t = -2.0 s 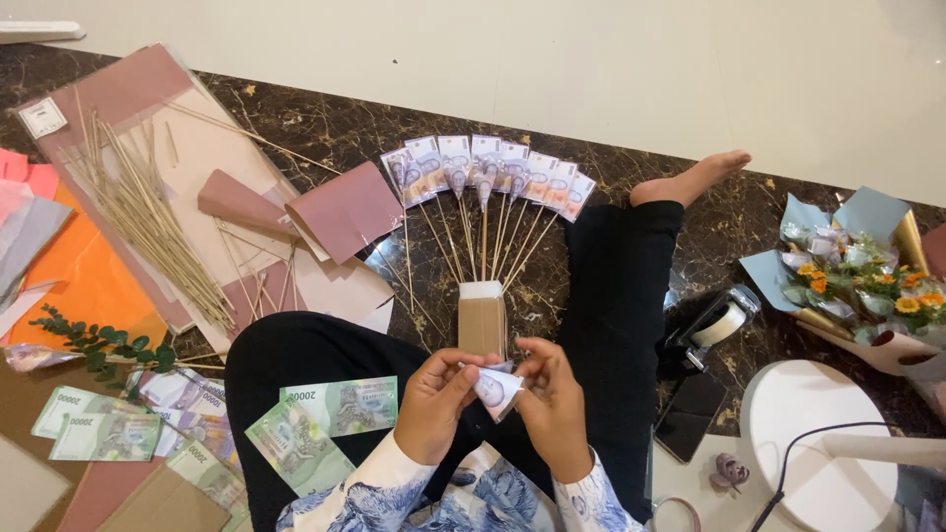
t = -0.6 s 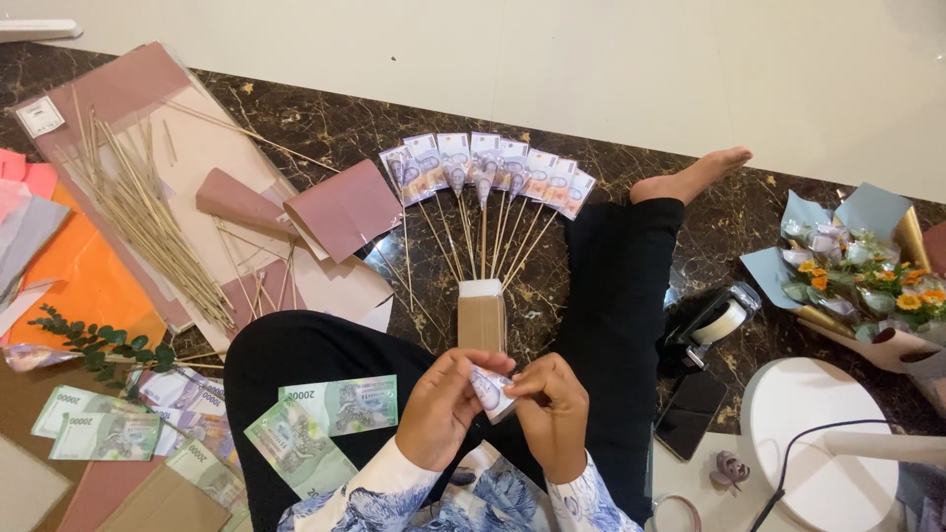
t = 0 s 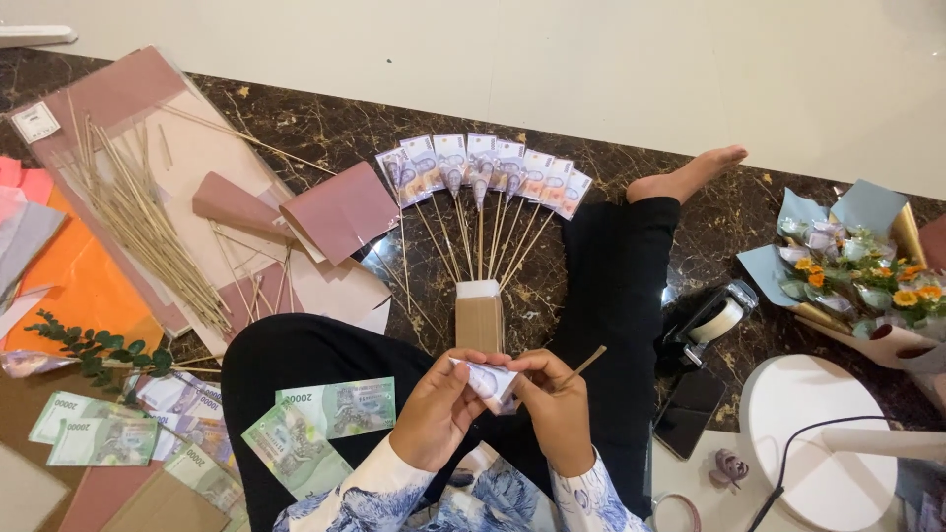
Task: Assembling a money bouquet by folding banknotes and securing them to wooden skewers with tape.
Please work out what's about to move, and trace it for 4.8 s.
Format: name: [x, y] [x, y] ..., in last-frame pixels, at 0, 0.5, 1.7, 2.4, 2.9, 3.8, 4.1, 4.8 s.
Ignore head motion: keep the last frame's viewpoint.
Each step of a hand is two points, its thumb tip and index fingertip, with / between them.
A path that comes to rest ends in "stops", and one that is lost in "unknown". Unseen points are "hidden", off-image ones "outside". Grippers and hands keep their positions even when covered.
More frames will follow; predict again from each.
purple banknote folded into a cone: [491, 384] [493, 388] [501, 397] [515, 399] [508, 397] [500, 380] [506, 380] [505, 373]
short wooden skewer: [579, 368] hidden [508, 402] [649, 372] [714, 358] [727, 364] [718, 356] [626, 392]
left hand: [462, 361]/[482, 363] [468, 370]/[483, 372] [513, 408]/[517, 352] [515, 411]/[513, 387] [497, 412]/[489, 415] [487, 391]/[479, 402] [490, 386]/[482, 396] [494, 388]/[484, 405]
right hand: [509, 374]/[507, 369] [512, 376]/[507, 377] [514, 391]/[512, 401] [564, 384]/[564, 365] [704, 354]/[695, 367] [687, 361]/[687, 366] [691, 368]/[688, 371] [561, 393]/[561, 387]

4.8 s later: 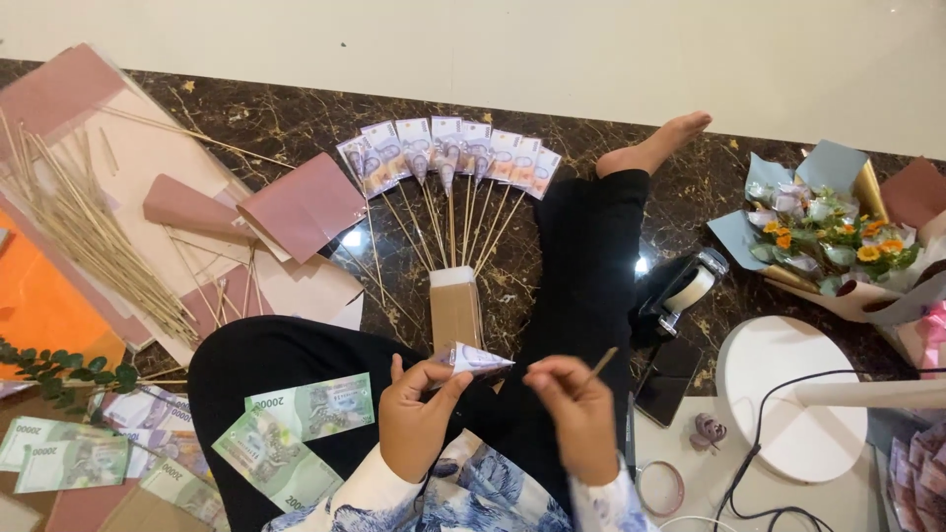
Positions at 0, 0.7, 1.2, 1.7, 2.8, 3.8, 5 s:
purple banknote folded into a cone: [476, 361] [470, 359] [467, 360] [479, 358] [460, 361] [435, 352] [429, 360]
short wooden skewer: [597, 369] [529, 364] [527, 356] hidden [548, 363] [483, 368] [478, 371]
left hand: [466, 376]/[458, 394] [469, 382]/[466, 382] [470, 386]/[468, 389] [461, 376]/[467, 371] [455, 383]/[452, 380] [445, 361]/[448, 352] [453, 369]/[448, 359]
right hand: [534, 376]/[533, 370] [478, 374]/[474, 365] [472, 372]/[481, 352] [471, 370]/[492, 341] [506, 355]/[492, 349] [498, 378]/[492, 357] [484, 378]/[480, 365]

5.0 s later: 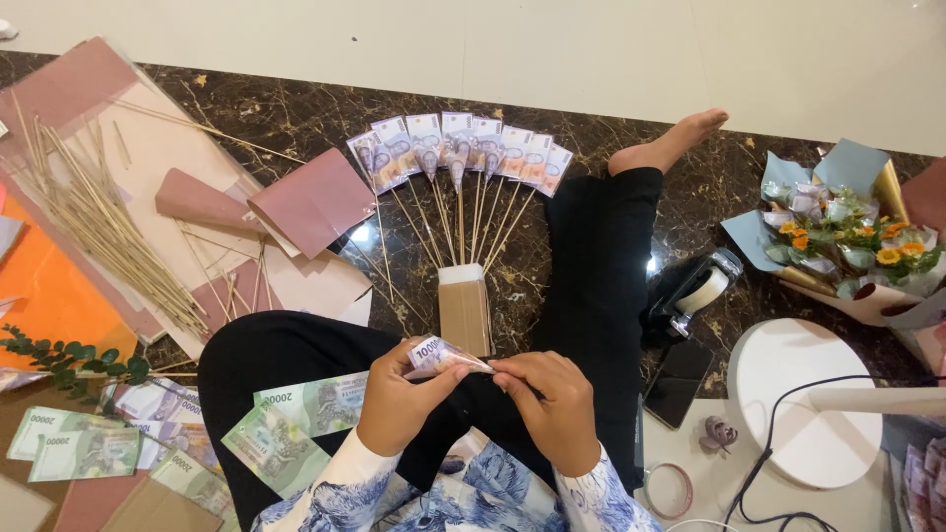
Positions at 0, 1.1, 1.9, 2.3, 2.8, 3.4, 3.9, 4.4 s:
purple banknote folded into a cone: [440, 356] [443, 357] [416, 345] [412, 344] [404, 341] [399, 343] [402, 345] [410, 357]
short wooden skewer: [489, 368] [490, 367] [522, 355] [517, 344] [508, 333] [506, 329] [509, 328] [522, 341]
left hand: [464, 366]/[459, 355] [464, 369]/[461, 363] [441, 348]/[437, 340] [438, 344]/[433, 335] [432, 339]/[426, 329] [429, 336]/[420, 327] [432, 339]/[432, 333] [445, 353]/[440, 348]
right hand: [496, 375]/[492, 362] [498, 374]/[491, 362] [701, 328]/[705, 323] [689, 315]/[706, 321] [686, 327]/[711, 333] [677, 334]/[691, 338] [634, 344]/[633, 339] [499, 340]/[497, 346]

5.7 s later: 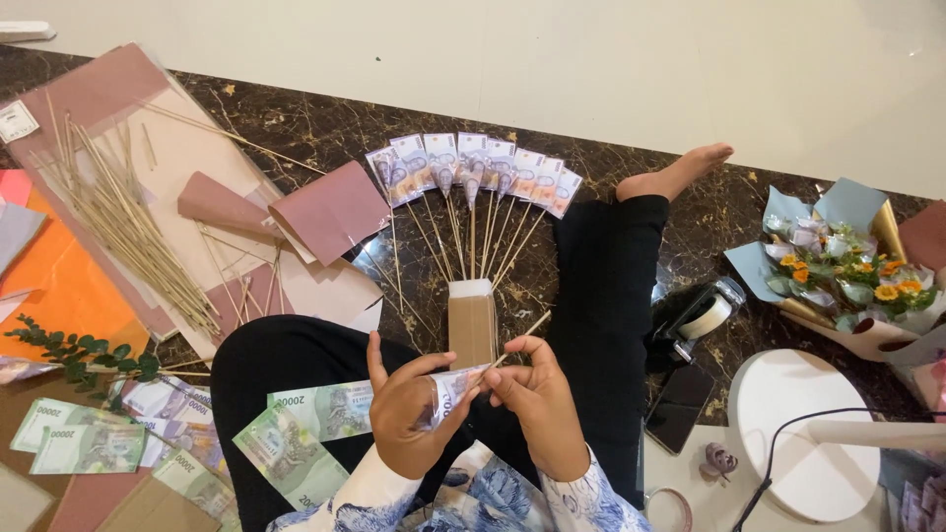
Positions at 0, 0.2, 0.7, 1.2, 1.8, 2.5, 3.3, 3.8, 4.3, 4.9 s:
purple banknote folded into a cone: [451, 393] [451, 396] [433, 379] [430, 375] [439, 380] [425, 367] [415, 345] [436, 335] [509, 219] [544, 230]
short wooden skewer: [516, 343] [514, 341] [521, 355] [528, 357] [495, 374] [531, 369] [496, 342] [511, 332] [502, 277] [512, 279]
left hand: [469, 386]/[433, 419] [471, 387]/[445, 412] [465, 380]/[456, 370] [460, 373]/[452, 361] [466, 384]/[458, 379] [460, 367]/[456, 359] [402, 339]/[422, 341] [379, 334]/[402, 330] [458, 317]/[430, 309] [474, 352]/[445, 310]
right hand: [488, 370]/[505, 351] [487, 371]/[506, 352] [488, 376]/[516, 351] [507, 377]/[519, 368] [483, 380]/[478, 356] [470, 358]/[479, 365] [544, 341]/[531, 336] [552, 333]/[543, 327] [498, 314]/[503, 302] [501, 319]/[506, 308]

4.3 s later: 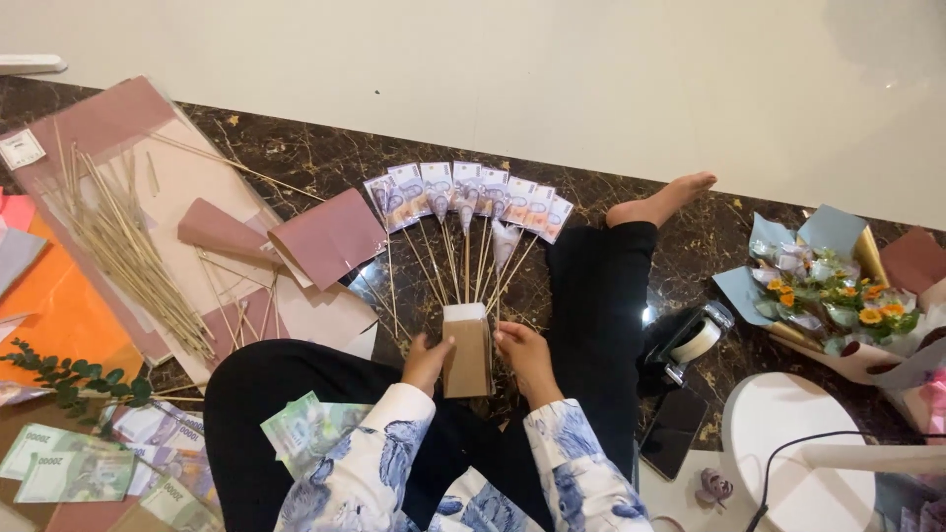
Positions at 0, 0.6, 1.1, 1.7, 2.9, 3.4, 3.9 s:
purple banknote folded into a cone: [504, 242] [538, 253] [530, 259] [529, 263] [525, 285] [506, 277] [508, 280]
short wooden skewer: [498, 299] [508, 301] [507, 301] [510, 305] [498, 321] [486, 316] [485, 320]
money bouquet with foam base: [466, 275] [466, 258] [469, 240] [474, 239] [464, 246] stops
left hand: [454, 338]/[427, 330] [471, 373]/[442, 331] [475, 385]/[453, 327] [472, 382]/[452, 325] [479, 359]/[458, 325] stops
right hand: [494, 334]/[499, 323] [497, 340]/[502, 328] [486, 327]/[493, 318] [486, 331]/[493, 325] [481, 343]/[487, 337] [478, 346]/[485, 338] [473, 348]/[482, 337]

